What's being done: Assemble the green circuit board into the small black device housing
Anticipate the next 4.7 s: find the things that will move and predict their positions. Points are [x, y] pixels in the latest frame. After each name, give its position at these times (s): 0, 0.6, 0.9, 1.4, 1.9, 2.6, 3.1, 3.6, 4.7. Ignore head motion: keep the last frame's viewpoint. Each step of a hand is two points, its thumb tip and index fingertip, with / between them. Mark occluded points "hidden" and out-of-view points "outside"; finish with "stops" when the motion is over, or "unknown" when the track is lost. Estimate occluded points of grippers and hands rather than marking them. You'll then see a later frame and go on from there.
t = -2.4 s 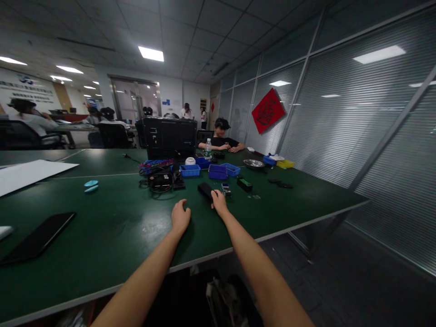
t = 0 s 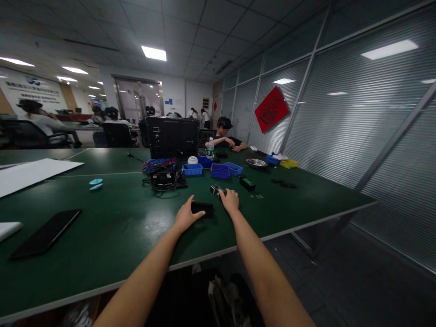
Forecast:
small black device housing: [202, 209] [202, 209] [202, 208] [200, 207] [201, 208] [210, 198] [217, 196] [207, 199] [201, 199]
green circuit board with display: [217, 191] [212, 193] [212, 194] [200, 198] [200, 201] [211, 193] [218, 191] [207, 195] hidden
left hand: [202, 212]/[194, 196] [197, 215]/[192, 194] [197, 215]/[191, 195] [195, 213]/[189, 194] [195, 212]/[188, 194] [194, 209]/[187, 195] [194, 209]/[189, 196] [199, 212]/[199, 201] [190, 206]/[191, 199]
right hand: [221, 191]/[225, 190] [214, 195]/[219, 189] [214, 196]/[216, 192] [208, 202]/[206, 194] [207, 204]/[205, 195] [212, 199]/[216, 193] [221, 194]/[221, 192] [212, 196]/[213, 196] [203, 200]/[203, 196]

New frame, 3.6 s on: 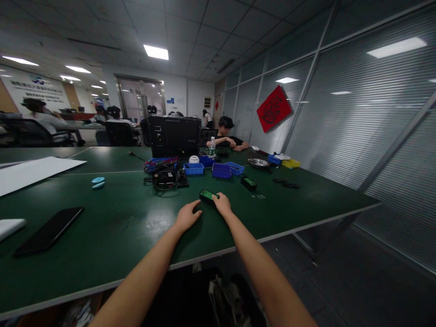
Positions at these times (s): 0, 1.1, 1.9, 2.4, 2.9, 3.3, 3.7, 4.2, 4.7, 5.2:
small black device housing: [208, 199] [202, 199] [188, 200] [150, 201] [102, 204] [96, 203] [98, 203] [115, 203] [152, 201] [185, 200]
left hand: [200, 212]/[200, 200] [192, 205]/[192, 198] [189, 208]/[183, 195] [153, 207]/[143, 198] [108, 208]/[96, 203] [103, 203]/[80, 203] [103, 204]/[90, 203] [119, 204]/[110, 201] [154, 203]/[147, 198] [189, 205]/[176, 194]
right hand: [213, 195]/[214, 195] [205, 199]/[204, 196] [212, 197]/[209, 195] [214, 196]/[211, 194] [213, 196]/[211, 195] [213, 196]/[211, 194] [213, 196]/[211, 194] [212, 196]/[210, 194] [211, 196]/[208, 195] [205, 196]/[202, 196]

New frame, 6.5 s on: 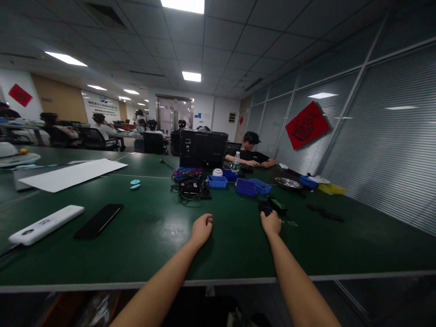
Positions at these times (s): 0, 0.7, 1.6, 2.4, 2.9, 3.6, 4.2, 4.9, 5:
small black device housing: [266, 209] [266, 210] [258, 201] [235, 211] [226, 215] [228, 216] [228, 216] [220, 220] [220, 222]
green circuit board with display: hidden hidden hidden [260, 208] [260, 208] [255, 207] [249, 209] [232, 214] [230, 215]
left hand: [209, 223]/[213, 216] [209, 223]/[213, 217] [211, 223]/[214, 218] [210, 223]/[214, 218] [211, 223]/[214, 218] [210, 223]/[214, 218] [210, 223]/[214, 218] [214, 223]/[212, 209] [217, 225]/[211, 206]
right hand: [264, 211]/[272, 211] [264, 213]/[273, 214] [257, 208]/[265, 204] [239, 216]/[240, 211] [228, 222]/[229, 213] [259, 211]/[261, 211] [255, 212]/[257, 211] [236, 221]/[235, 211] [234, 222]/[232, 212]

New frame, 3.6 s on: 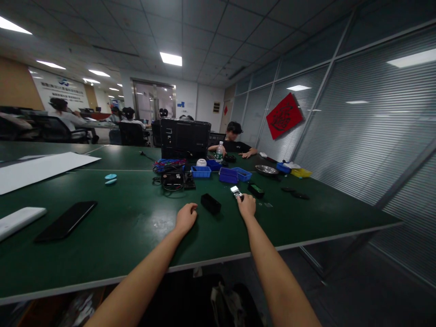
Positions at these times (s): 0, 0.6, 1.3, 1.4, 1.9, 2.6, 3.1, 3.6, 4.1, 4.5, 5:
small black device housing: [211, 203] [211, 203] [203, 208] [203, 209] [205, 210] [206, 209] [206, 209] [212, 204] [225, 197] [220, 199] [207, 202]
green circuit board with display: [237, 193] [231, 196] [215, 201] [214, 202] [218, 197] [206, 202] [205, 205] [213, 199] [225, 194] [216, 197] hidden
left hand: [194, 211]/[198, 206] [194, 211]/[198, 207] [198, 211]/[196, 198] [201, 213]/[195, 195] [199, 214]/[193, 196] [199, 214]/[193, 195] [197, 212]/[193, 196] stops
right hand: [240, 196]/[242, 197] [236, 198]/[239, 196] [219, 207]/[218, 198] [217, 209]/[216, 199] [221, 202]/[222, 196] [212, 206]/[211, 198] [209, 212]/[210, 201] [215, 203]/[221, 201] [224, 199]/[230, 198] [221, 203]/[225, 195] [211, 203]/[209, 196]

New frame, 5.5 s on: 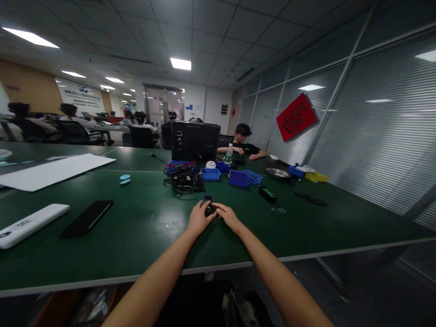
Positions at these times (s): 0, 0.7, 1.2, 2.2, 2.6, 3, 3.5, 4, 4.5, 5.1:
small black device housing: [208, 205] [202, 205] [170, 203] [126, 197] [163, 201] [186, 201] [206, 204] [214, 202] [237, 197] [237, 196]
left hand: [213, 215]/[210, 201] [203, 214]/[204, 202] [172, 210]/[171, 198] [133, 199]/[121, 195] [167, 206]/[159, 197] [189, 209]/[183, 198] [208, 213]/[201, 199] [202, 214]/[199, 197] [196, 211]/[190, 196] [195, 210]/[189, 196]
right hand: [217, 210]/[212, 205] [232, 204]/[228, 202] [231, 205]/[228, 203] [230, 205]/[227, 204] [230, 205]/[226, 205] [230, 205]/[226, 205] [221, 205]/[221, 198] [215, 208]/[219, 197] [235, 202]/[242, 196] [236, 203]/[243, 196]

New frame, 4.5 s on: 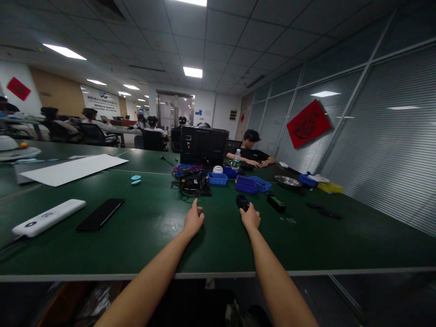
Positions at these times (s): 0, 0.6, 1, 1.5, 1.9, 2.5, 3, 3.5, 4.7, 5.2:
small black device housing: [243, 203] [243, 202] [245, 202] [240, 198] [229, 209] [225, 207] [225, 207] [225, 207] [220, 215] [224, 219]
green circuit board with display: hidden hidden hidden hidden [247, 203] [243, 201] [234, 202] [234, 203] [243, 202] [240, 203]
left hand: [201, 214]/[196, 199] [200, 214]/[195, 199] [200, 214]/[196, 201] [200, 214]/[197, 201] [201, 214]/[198, 202] [201, 214]/[200, 205] [201, 214]/[201, 206] [201, 214]/[202, 206] [220, 216]/[217, 209] [220, 225]/[224, 215]
right hand: [241, 208]/[248, 203] [242, 209]/[250, 203] [244, 208]/[251, 203] [242, 203]/[248, 198] [227, 215]/[226, 204] [245, 208]/[250, 207] [238, 207]/[243, 207] [238, 210]/[239, 207] [236, 212]/[227, 206] [238, 207]/[241, 205]

